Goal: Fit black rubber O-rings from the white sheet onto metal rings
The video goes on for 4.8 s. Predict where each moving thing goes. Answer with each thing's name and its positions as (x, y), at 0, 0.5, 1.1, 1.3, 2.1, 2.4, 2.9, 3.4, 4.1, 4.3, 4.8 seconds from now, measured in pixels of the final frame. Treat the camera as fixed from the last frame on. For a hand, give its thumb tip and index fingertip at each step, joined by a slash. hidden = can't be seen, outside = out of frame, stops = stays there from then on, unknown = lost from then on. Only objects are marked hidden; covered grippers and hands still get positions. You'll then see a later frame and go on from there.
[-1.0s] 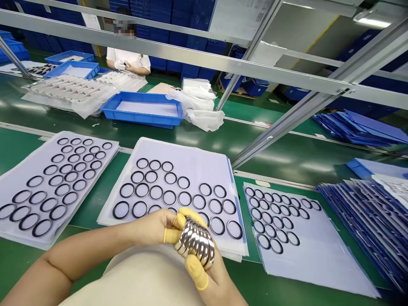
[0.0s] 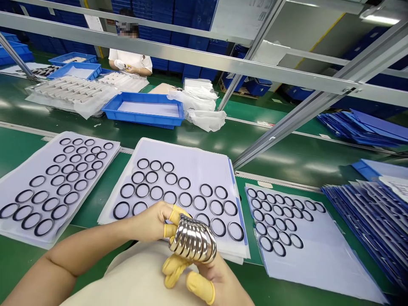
stack of shiny metal rings: (194, 241) (199, 238) (200, 242) (199, 242) (206, 256) (196, 257) (210, 261) (211, 251) (205, 248) (202, 247) (195, 240)
left hand: (190, 233)/(184, 245) (191, 232)/(185, 246) (192, 235)/(196, 249) (195, 237)/(191, 251) (192, 240)/(186, 253) (163, 269)/(165, 272) outside/(177, 290) (162, 304)/(183, 281) (199, 233)/(201, 249) (198, 238)/(191, 245) (186, 229)/(189, 246)
right hand: (188, 281)/(171, 265) (208, 261)/(195, 254) (207, 236)/(209, 241) (206, 266)/(199, 250) outside/(175, 266) outside/(168, 265) outside/(176, 234) outside/(177, 227) (186, 292)/(194, 213) (180, 292)/(186, 216) (199, 297)/(175, 251)

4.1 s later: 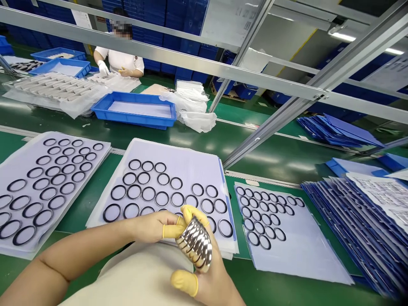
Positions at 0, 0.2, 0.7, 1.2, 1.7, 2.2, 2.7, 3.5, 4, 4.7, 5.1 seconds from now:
stack of shiny metal rings: (194, 244) (191, 243) (185, 237) (190, 250) (187, 232) (193, 224) (188, 219) (185, 217) (184, 220) (193, 247) (190, 241)
left hand: (188, 230)/(191, 246) (188, 235)/(181, 242) (177, 226)/(180, 243) (152, 252)/(172, 241) (157, 251)/(159, 241) (157, 249)/(185, 239) (169, 210)/(174, 231) (170, 213)/(167, 225) (174, 220)/(171, 260) (179, 229)/(189, 277) (189, 234)/(186, 248)
right hand: (175, 287)/(184, 211) (170, 289)/(177, 215) (188, 291)/(165, 248) outside/(163, 248) (181, 279)/(161, 239) (170, 243)/(171, 205) (176, 254)/(174, 201) (172, 232)/(163, 220) (171, 227)/(161, 222) outside/(171, 232) (187, 271)/(171, 242)

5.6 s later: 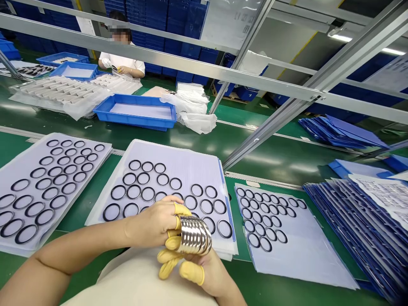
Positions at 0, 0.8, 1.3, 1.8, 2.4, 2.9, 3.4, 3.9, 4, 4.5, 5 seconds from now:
stack of shiny metal rings: (193, 235) (190, 242) (183, 239) (176, 226) (172, 233) (174, 239) (181, 244) (183, 238) (184, 238) (186, 240) (178, 230)
left hand: (186, 233)/(187, 238) (157, 285)/(170, 273) (159, 249)/(177, 263) (174, 235)/(174, 237) (165, 236)/(164, 239) (168, 245)/(165, 248) (176, 244)/(173, 256) (173, 229)/(171, 245) (177, 228)/(170, 245) (177, 234)/(172, 245) (174, 228)/(170, 238)
right hand: (184, 275)/(170, 245) outside/(160, 224) outside/(166, 212) (180, 228)/(163, 208) (156, 256)/(169, 197) (175, 255)/(166, 209) (171, 273)/(172, 211) (171, 269)/(158, 255) (172, 272)/(156, 257) (176, 265)/(157, 274) (195, 240)/(193, 210)

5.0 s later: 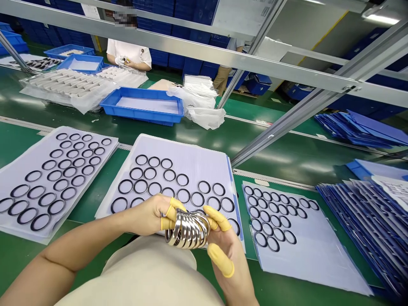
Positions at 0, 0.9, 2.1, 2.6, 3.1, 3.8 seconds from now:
stack of shiny metal rings: (189, 229) (189, 233) (187, 221) (190, 204) (187, 177) (202, 165)
left hand: (183, 226)/(180, 237) (186, 227)/(178, 242) (185, 217)/(172, 228) (184, 206)/(192, 206) (166, 193)/(172, 185) (155, 198)/(160, 193)
right hand: (208, 242)/(204, 209) (210, 219)/(199, 208) (215, 226)/(197, 227) (179, 216)/(179, 209) (184, 178)/(186, 181) (200, 162)/(201, 160)

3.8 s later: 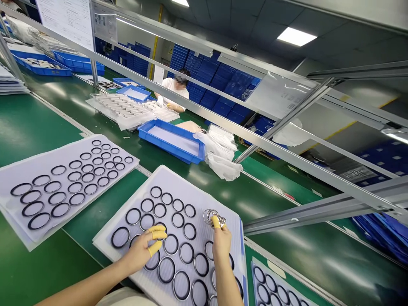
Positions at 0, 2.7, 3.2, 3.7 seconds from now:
right hand: (213, 216)/(214, 214) (215, 216)/(218, 217) (225, 227)/(226, 225) outside

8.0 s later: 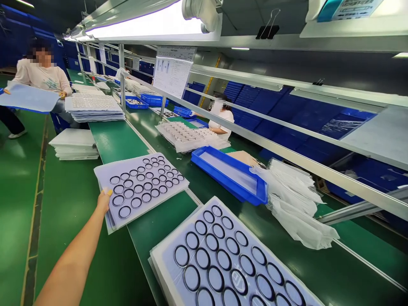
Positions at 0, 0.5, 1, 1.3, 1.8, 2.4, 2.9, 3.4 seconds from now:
translucent white liner sheet: (233, 268) (233, 268) (225, 290) (227, 289) (229, 295) outside outside outside
left hand: (112, 186)/(111, 186) (105, 185)/(100, 184) (167, 220)/(166, 208) (207, 292)/(211, 274) outside outside outside unknown

